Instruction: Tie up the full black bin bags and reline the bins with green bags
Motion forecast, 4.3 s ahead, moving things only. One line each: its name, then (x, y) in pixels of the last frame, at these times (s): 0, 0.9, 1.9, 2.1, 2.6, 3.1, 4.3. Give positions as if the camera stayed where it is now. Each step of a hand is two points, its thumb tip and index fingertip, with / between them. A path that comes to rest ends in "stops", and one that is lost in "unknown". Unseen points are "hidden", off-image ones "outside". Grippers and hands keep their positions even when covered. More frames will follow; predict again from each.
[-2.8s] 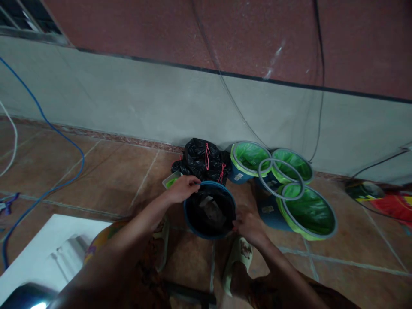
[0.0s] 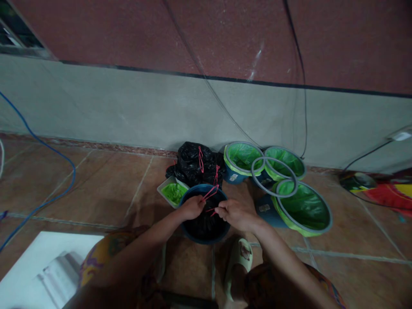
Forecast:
right hand: (216, 210)/(221, 220) (213, 195)/(208, 190) (220, 216)/(216, 212) (212, 211)/(206, 204) (210, 209)/(205, 211) (211, 209)/(209, 211) (213, 206)/(209, 201)

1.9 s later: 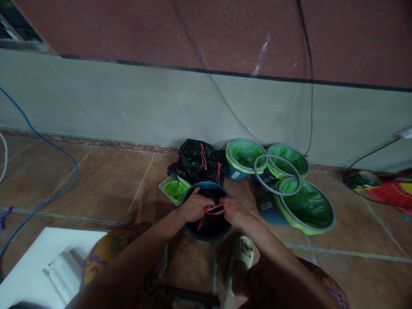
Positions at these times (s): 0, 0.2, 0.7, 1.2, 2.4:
right hand: (223, 214)/(218, 210) (214, 208)/(208, 202) (213, 206)/(208, 208) (214, 207)/(212, 208) (216, 204)/(211, 199)

